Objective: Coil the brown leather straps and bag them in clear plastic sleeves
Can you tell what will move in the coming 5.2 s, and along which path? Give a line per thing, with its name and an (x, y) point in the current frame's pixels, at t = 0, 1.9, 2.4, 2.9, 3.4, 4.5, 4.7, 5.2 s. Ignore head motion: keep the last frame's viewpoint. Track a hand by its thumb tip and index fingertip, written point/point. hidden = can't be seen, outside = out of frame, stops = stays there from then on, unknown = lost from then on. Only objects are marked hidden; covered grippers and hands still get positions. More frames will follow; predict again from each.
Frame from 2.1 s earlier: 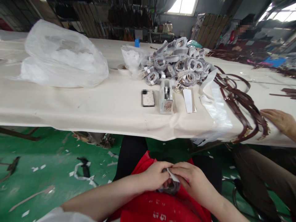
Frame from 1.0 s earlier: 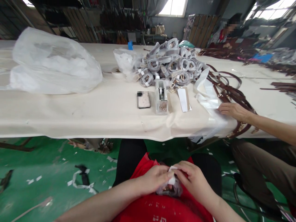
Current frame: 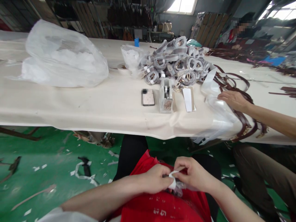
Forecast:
coiled strap in plastic sleeve with white band: (175, 185) (160, 145) (163, 143) (166, 146) (164, 149) (170, 159) (171, 162) (171, 167)
left hand: (173, 183)/(174, 188) (161, 144)/(164, 146) (167, 140)/(166, 135) (172, 147)/(168, 138) (170, 148)/(168, 140) (161, 149)/(164, 138) (161, 151)/(165, 143) (164, 155)/(169, 147)
right hand: (176, 173)/(177, 177) (168, 115)/(168, 121) (170, 152)/(170, 160) (167, 150)/(170, 162) (168, 155)/(163, 163) (171, 165)/(171, 148) (176, 154)/(170, 156) (166, 156)/(167, 161)

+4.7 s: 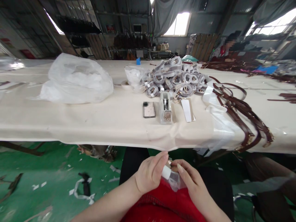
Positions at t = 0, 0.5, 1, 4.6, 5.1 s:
coiled strap in plastic sleeve with white band: (173, 176) (173, 182) (175, 185) hidden hidden
left hand: (162, 164)/(165, 155) (165, 168)/(170, 159) (167, 171)/(172, 157) (182, 164)/(181, 168) (175, 156)/(178, 153)
right hand: (177, 167)/(171, 169) (167, 170)/(169, 175) (173, 172)/(171, 181) unknown

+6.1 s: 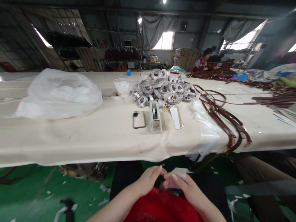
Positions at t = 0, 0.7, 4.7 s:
clear plastic sleeve: (178, 175) (161, 178) (171, 172)
left hand: (164, 171)/(169, 183) (158, 160)/(159, 163) (177, 178)/(176, 177)
right hand: (174, 174)/(166, 177) (159, 198)/(157, 203) (253, 196)/(242, 193)

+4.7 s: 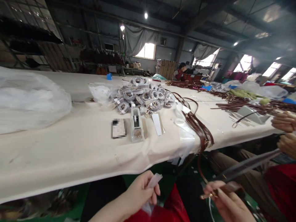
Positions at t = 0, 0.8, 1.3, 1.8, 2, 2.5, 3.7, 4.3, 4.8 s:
clear plastic sleeve: (153, 184) (145, 199) (141, 210) (140, 209) (128, 204) (152, 190) (151, 193) (158, 206) (161, 205)
brown leather strap with gold clasps: (222, 189) (162, 205) (160, 219) (166, 219) (162, 212) (166, 187) (188, 191) (178, 202) (177, 198)
left hand: (158, 190)/(158, 188) (152, 206)/outside (153, 214)/outside (154, 214)/outside (141, 206)/outside (163, 190)/(155, 208) (158, 195)/(158, 196) (161, 220)/(154, 218) (165, 217)/(156, 215)
right hand: (221, 192)/(214, 190) (164, 196)/(156, 186) outside outside (172, 219)/(175, 217) outside (167, 193)/(163, 198) (218, 165)/(204, 179) (210, 163)/(201, 177)

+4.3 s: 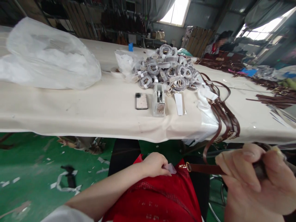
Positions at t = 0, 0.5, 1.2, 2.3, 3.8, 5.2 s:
clear plastic sleeve: (170, 168) (174, 168) (176, 170) (164, 154) (175, 162) (173, 157)
brown leather strap with gold clasps: (207, 169) (203, 166) (204, 169) (191, 155) (203, 159) (192, 153)
left hand: (172, 177)/(166, 174) (177, 176)/(169, 173) (176, 171)/(179, 173) (170, 149)/(160, 155) (179, 154)/(174, 166) (178, 156)/(165, 161)
right hand: (273, 150)/(250, 158) (255, 147)/(240, 156) (253, 145)/(244, 158) (213, 151)/(194, 148) (183, 151)/(173, 149) (214, 138)/(201, 135)

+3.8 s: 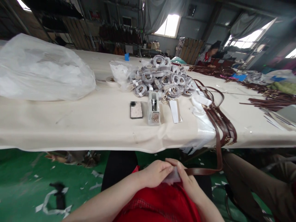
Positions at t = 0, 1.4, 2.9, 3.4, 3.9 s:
clear plastic sleeve: (172, 177) (169, 171) (199, 155) (201, 156) (203, 160)
brown leather strap with gold clasps: (201, 171) (190, 165) (224, 129) (230, 124) (217, 141)
left hand: (175, 167)/(172, 181) (174, 170)/(161, 176) (207, 140)/(203, 151) (220, 127)/(212, 143) (265, 88)/(239, 128)
right hand: (180, 164)/(170, 161) (211, 148)/(197, 144) (252, 102)/(213, 104) (282, 88)/(218, 98) (278, 73)/(207, 81)

